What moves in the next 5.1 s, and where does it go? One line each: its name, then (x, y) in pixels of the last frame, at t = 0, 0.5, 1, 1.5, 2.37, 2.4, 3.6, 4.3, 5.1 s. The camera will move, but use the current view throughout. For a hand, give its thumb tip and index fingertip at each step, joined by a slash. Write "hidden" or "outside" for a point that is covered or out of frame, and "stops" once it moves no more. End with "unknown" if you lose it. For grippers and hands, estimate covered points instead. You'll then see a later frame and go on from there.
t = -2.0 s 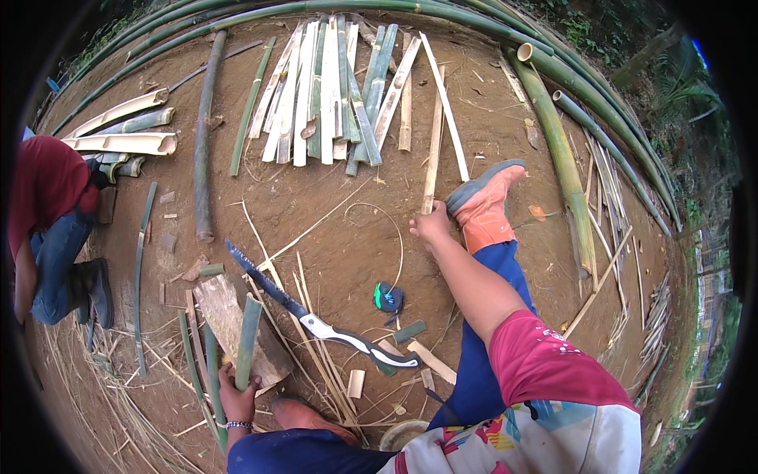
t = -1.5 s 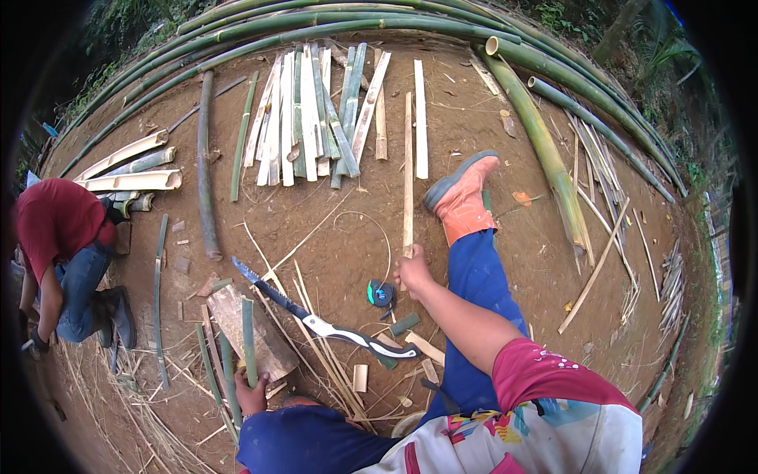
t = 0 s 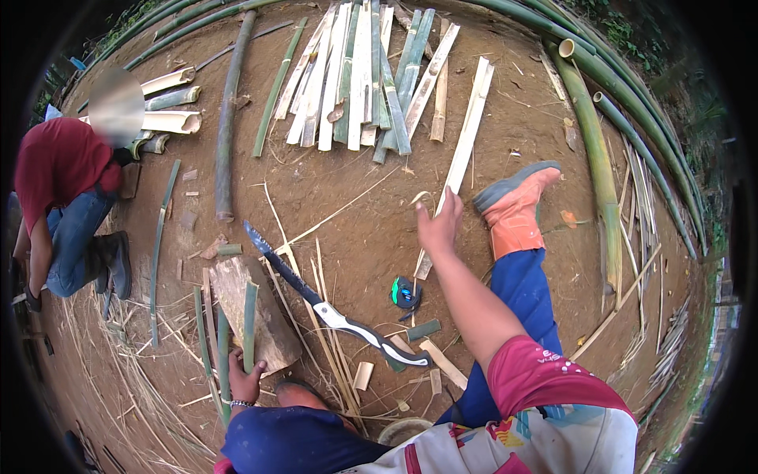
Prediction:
green split bamboo slat: (250, 327) (256, 334) (254, 333) (253, 335) (251, 334) (252, 335) (254, 334) (263, 322) (269, 325)
grey-green bamboo slat: (390, 92) (381, 88) (383, 92) (384, 90) (398, 89) (401, 90) (390, 213) stops
grey-green bamboo slat: (407, 81) (407, 81) (407, 81) (407, 81) (413, 82) (416, 83) (392, 156) stops
pale bamboo slat with brown stains: (429, 81) (429, 81) (429, 81) (429, 81) (430, 91) (431, 93) (422, 159) stops
wide cream bamboo slat: hidden (369, 133) (369, 133) (369, 133) (385, 134) (389, 138) (367, 214) stops
brownish bamboo slat: (442, 83) (442, 83) (442, 83) (442, 83) (442, 83) (442, 83) (446, 85) (436, 179) (436, 179)
right hand: (422, 206)/(449, 188) (388, 130)/(397, 131) (395, 123)/(391, 125) (397, 116)/(378, 118) (396, 138)/(392, 135) (401, 144)/(397, 141) (442, 130)/(442, 136) (389, 214)/(410, 186) (355, 138)/(335, 125)

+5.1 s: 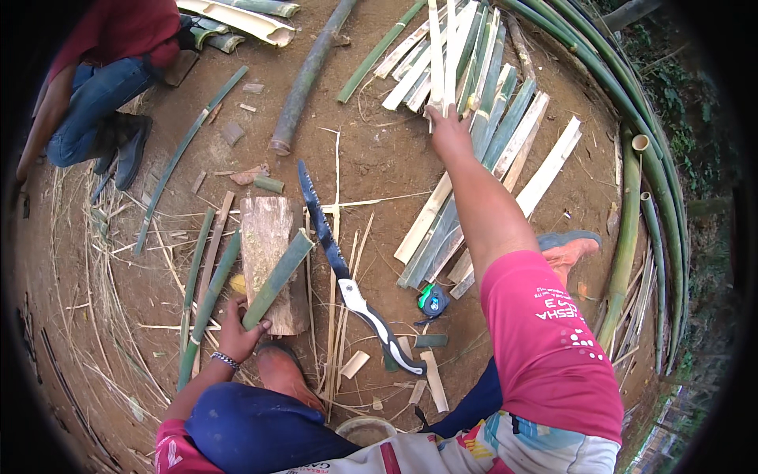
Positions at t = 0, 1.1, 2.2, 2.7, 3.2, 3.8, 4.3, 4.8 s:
green split bamboo slat: (277, 280) (280, 273) (371, 367) outside (403, 399) (398, 375) (355, 358) (356, 375)
narrow cream bamboo slat: (450, 53) (417, 181) (447, 330) stops
long pale bamboo slat: (435, 50) (416, 158) (673, 307) outside (414, 406) (411, 380) (373, 364) (374, 381)
left hand: (267, 325)/(243, 300) (266, 341)/(241, 310) outside/(481, 209) outside/(517, 424) (501, 342)/(466, 302) (494, 218)/(463, 211) (386, 184)/(390, 200) (405, 317)/(379, 277)
right hand: (444, 130)/(429, 108) (380, 247)/(405, 212) (473, 450)/(519, 398) outside/(456, 472) (412, 449)/(415, 405) (393, 444)/(403, 410) (382, 441)/(393, 404) (413, 431)/(396, 412)

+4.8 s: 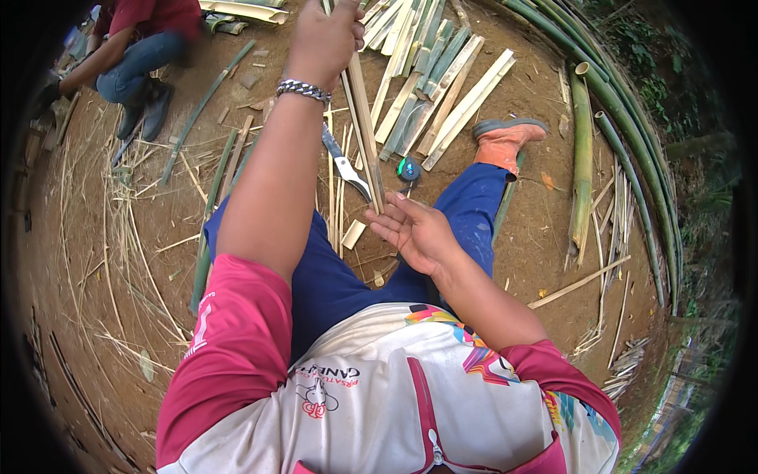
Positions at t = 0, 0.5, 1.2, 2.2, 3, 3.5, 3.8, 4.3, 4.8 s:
green split bamboo slat: (347, 59) (360, 51) (370, 29) (564, 87) (566, 125) (562, 142) (488, 106) (468, 122) (402, 142)
long pale bamboo slat: (354, 65) (370, 57) (381, 4) (612, 84) (662, 111) (649, 123) (508, 73) (468, 64) (395, 130)
left hand: outside/(350, 6) outside (396, 4)/outside (437, 166)/(438, 134) (430, 176)/(435, 148) (444, 198)/(443, 145) (516, 185)/(491, 71) (547, 125)/(530, 119) outside
right hand: (397, 195)/(384, 197) (408, 183)/(392, 191) (402, 188)/(388, 191) (599, 64)/(597, 65) (591, 111)/(593, 114) (563, 127)/(571, 129) (471, 141)/(501, 107) (417, 142)/(463, 84) (388, 174)/(447, 90)

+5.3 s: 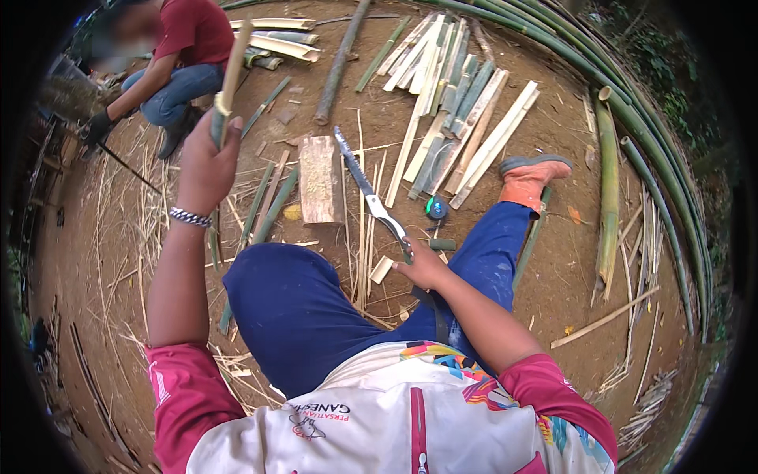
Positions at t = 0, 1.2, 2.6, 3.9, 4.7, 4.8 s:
green split bamboo slat: (217, 148) (262, 238) stops
pruning saw with black and white handle: (375, 206) (391, 216) (353, 205) (333, 183) (368, 213) (335, 184)
long pale bamboo slat: (226, 101) (313, 175) (316, 174) (321, 169) stops
left hand: (240, 121)/(230, 129) (296, 200)/(292, 195) stops
right hand: (396, 266)/(408, 237) (418, 265)/(423, 248) (381, 235)/(388, 237) (368, 219)/(377, 226) (396, 246)/(403, 249) (376, 225)/(386, 231)

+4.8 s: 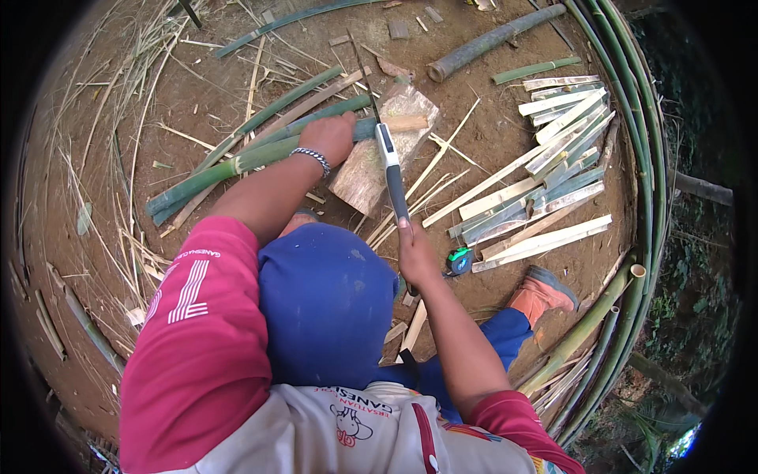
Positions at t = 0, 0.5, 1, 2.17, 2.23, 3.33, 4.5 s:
pruning saw with black and white handle: (386, 146) (385, 181) (396, 239) (390, 193) (396, 227) (391, 182) (393, 205)
right hand: (402, 244)/(402, 248) (399, 266)/(398, 270) (407, 295)/(404, 298) (401, 268)/(402, 271) (409, 299)/(408, 300) (400, 262)/(403, 266) (405, 279)/(405, 279)

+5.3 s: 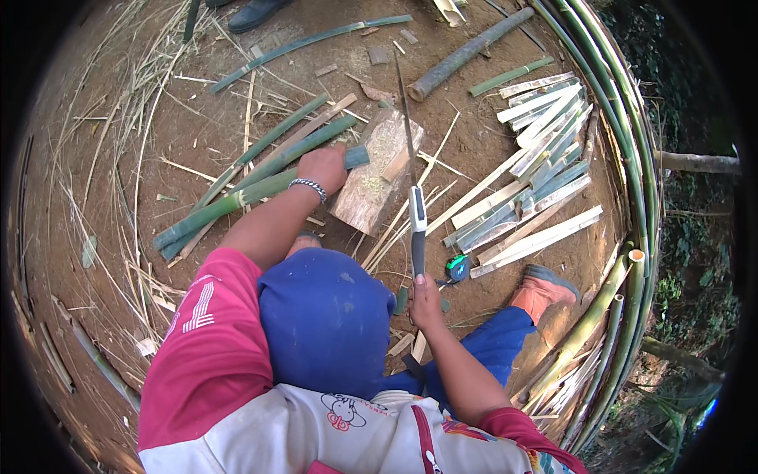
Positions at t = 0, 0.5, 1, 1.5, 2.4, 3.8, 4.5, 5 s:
green split bamboo slat: (261, 190) (255, 191) (229, 151) (268, 120) (260, 139) (564, 268) (549, 220) (507, 187)
pruning saw with black and white handle: (417, 210) (418, 241) (411, 257) (403, 262) (409, 269) stops
pale bamboo slat with brown stains: (531, 212) (531, 212) (531, 212) (531, 212) (543, 211) (597, 179) (543, 156) (498, 144)
left hand: (339, 169)/(339, 154) (291, 189)/(291, 160) (266, 134)/(253, 112) (288, 133)/(275, 103) (258, 170)/(251, 151) (706, 192)/(659, 145) (669, 129)/(606, 124) (586, 72)/(565, 93)
right hand: (415, 277)/(409, 285) (402, 299)/(416, 297) (399, 318)/(421, 307) (387, 312)/(395, 310) (475, 223)/(486, 229) (467, 365)/(490, 345) (437, 378)/(457, 357) (422, 375)/(444, 354)

